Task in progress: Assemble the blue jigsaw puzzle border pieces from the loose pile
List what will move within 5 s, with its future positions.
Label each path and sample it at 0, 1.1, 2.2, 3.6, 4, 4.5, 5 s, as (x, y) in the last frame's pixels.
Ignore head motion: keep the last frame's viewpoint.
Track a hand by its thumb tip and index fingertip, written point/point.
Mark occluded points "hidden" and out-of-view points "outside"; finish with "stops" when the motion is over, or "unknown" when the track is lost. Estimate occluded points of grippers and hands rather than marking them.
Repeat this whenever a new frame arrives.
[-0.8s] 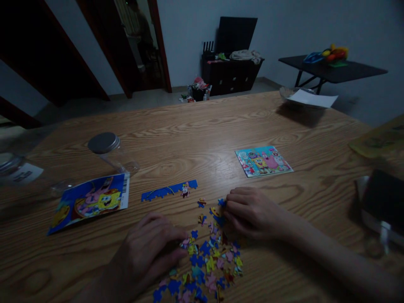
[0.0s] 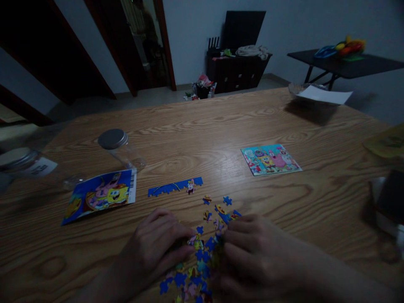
pink and yellow joined puzzle pieces: (193, 240) (193, 243) (198, 251) (202, 254) (201, 254) (201, 256) (203, 258)
pink puzzle piece: hidden (214, 277) (208, 244) (208, 245) stops
left hand: (190, 246)/(192, 239) (191, 249)/(194, 239) (193, 258)/(207, 244) (200, 260)/(206, 243) (202, 260)/(205, 246) (203, 260)/(207, 251) (202, 263)/(204, 242)
right hand: (218, 278)/(228, 266) (221, 281)/(217, 271) (215, 242)/(205, 242) (207, 244)/(207, 245) (211, 247)/(205, 246) (214, 246)/(204, 248) (210, 248)/(202, 243)

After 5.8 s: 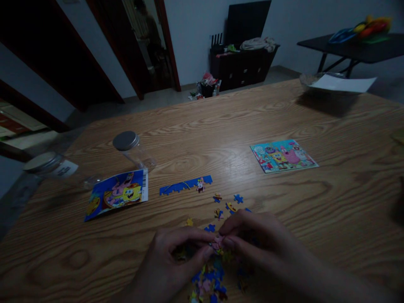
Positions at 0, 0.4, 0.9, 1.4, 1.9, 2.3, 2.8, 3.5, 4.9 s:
pink and yellow joined puzzle pieces: (213, 247) (207, 232) (207, 237) (206, 237) stops
left hand: (212, 247)/(220, 240) (205, 236)/(210, 228) (206, 243)/(207, 233) (206, 246)/(202, 237) (205, 245)/(198, 239) (204, 243)/(199, 237) (202, 240)/(204, 232) (202, 241)/(203, 234) (200, 239)/(200, 234)
right hand: (225, 237)/(220, 240) (239, 244)/(224, 248) (244, 279)/(238, 290) (250, 231)/(256, 252) (252, 226)/(257, 244) (251, 225)/(261, 245) (249, 264)/(247, 262) (248, 265)/(244, 259) (261, 244)/(261, 245)

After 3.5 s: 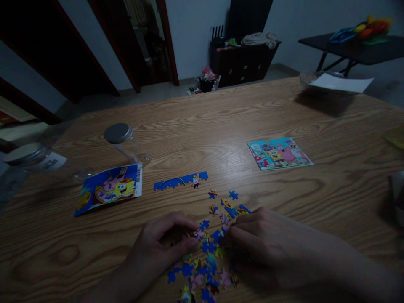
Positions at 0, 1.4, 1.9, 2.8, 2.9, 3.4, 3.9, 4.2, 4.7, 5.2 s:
pink and yellow joined puzzle pieces: (199, 235) (197, 234) (194, 231) (196, 229) (196, 229) (195, 230) (198, 229) (197, 223) (194, 219) (195, 220)
pink and white puzzle piece: hidden hidden hidden hidden hidden hidden (222, 220) (206, 200) (195, 212) (198, 211)
left hand: (196, 237)/(197, 230) (194, 234)/(194, 230) (193, 234)/(191, 229) (194, 232)/(192, 229) (194, 232)/(192, 228) (194, 233)/(192, 228) (196, 236)/(197, 227) (194, 227)/(195, 222) (192, 225)/(195, 217) (194, 224)/(196, 217)
right hand: (241, 260)/(237, 254) (254, 240)/(254, 240) (248, 244)/(249, 241) (244, 256)/(247, 252) (244, 254)/(247, 252) (246, 243)/(249, 242) (231, 224)/(217, 211) (205, 198)/(208, 201) (193, 206)/(199, 212) (195, 207)/(203, 211)

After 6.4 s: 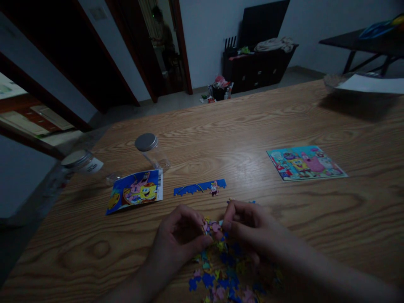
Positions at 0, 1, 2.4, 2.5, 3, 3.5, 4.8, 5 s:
left hand: (213, 237)/(198, 228) (206, 224)/(205, 225) (217, 241)/(214, 221) (217, 243)/(215, 224) (217, 242)/(212, 224) (218, 244)/(210, 225) (209, 230)/(209, 217) (210, 229)/(209, 217)
right hand: (215, 225)/(225, 227) (218, 222)/(226, 225) (219, 227)/(226, 235) (220, 226)/(227, 235) (219, 228)/(227, 235) (220, 229)/(227, 234) (277, 241)/(267, 247) (269, 243)/(261, 247)

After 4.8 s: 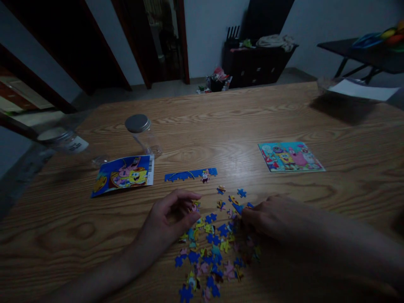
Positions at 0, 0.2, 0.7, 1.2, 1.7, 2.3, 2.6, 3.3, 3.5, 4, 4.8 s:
pink and yellow joined puzzle pieces: (194, 205) (195, 206) (196, 205) (196, 208) (197, 207) (197, 209) (196, 209) (195, 217) (196, 218) stops
pink and blue puzzle piece: hidden hidden hidden hidden hidden hidden hidden (207, 245) (210, 233) (209, 231) (208, 223)
left hand: (197, 213)/(198, 201) (198, 212)/(198, 201) (198, 213)/(198, 202) (200, 215)/(197, 204) (201, 216)/(199, 203) (202, 218)/(200, 203) (203, 219)/(200, 204) (206, 228)/(193, 212) (206, 230)/(196, 211) (208, 236)/(200, 217) (207, 227)/(201, 215)
right hand: (258, 225)/(249, 230) (251, 226)/(244, 229) (259, 230)/(247, 238) (248, 248)/(239, 258) (218, 278)/(213, 280) (210, 267)/(211, 273) (210, 272)/(211, 277) (226, 240)/(222, 250) (226, 232)/(225, 239) (223, 239)/(219, 243) (224, 227)/(219, 239)

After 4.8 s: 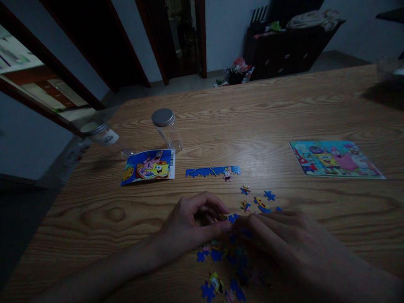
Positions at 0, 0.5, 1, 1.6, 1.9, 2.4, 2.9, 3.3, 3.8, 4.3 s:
pink and yellow joined puzzle pieces: (222, 219) (224, 214) (226, 213) (227, 215) (226, 214) (225, 215) (225, 217) (226, 219) (227, 219) (207, 188)
pink and blue puzzle piece: (233, 223) (233, 218) (235, 218) (237, 218) (235, 217) (234, 219) (235, 218) (234, 218) (234, 218) (212, 189)
left hand: (232, 227)/(226, 214) (222, 211)/(230, 207) (225, 214)/(228, 209) (229, 216)/(223, 209) (230, 219)/(221, 211) (229, 222)/(227, 208) (231, 228)/(224, 213) (231, 231)/(223, 215) (232, 233)/(223, 217) (210, 189)/(206, 185)
right hand: (253, 230)/(247, 242) (252, 228)/(249, 236) (251, 225)/(247, 231) (257, 228)/(251, 233) (249, 227)/(246, 229) (251, 229)/(247, 232) (247, 227)/(249, 234) (244, 229)/(249, 238) (252, 225)/(242, 227) (243, 229)/(231, 228)

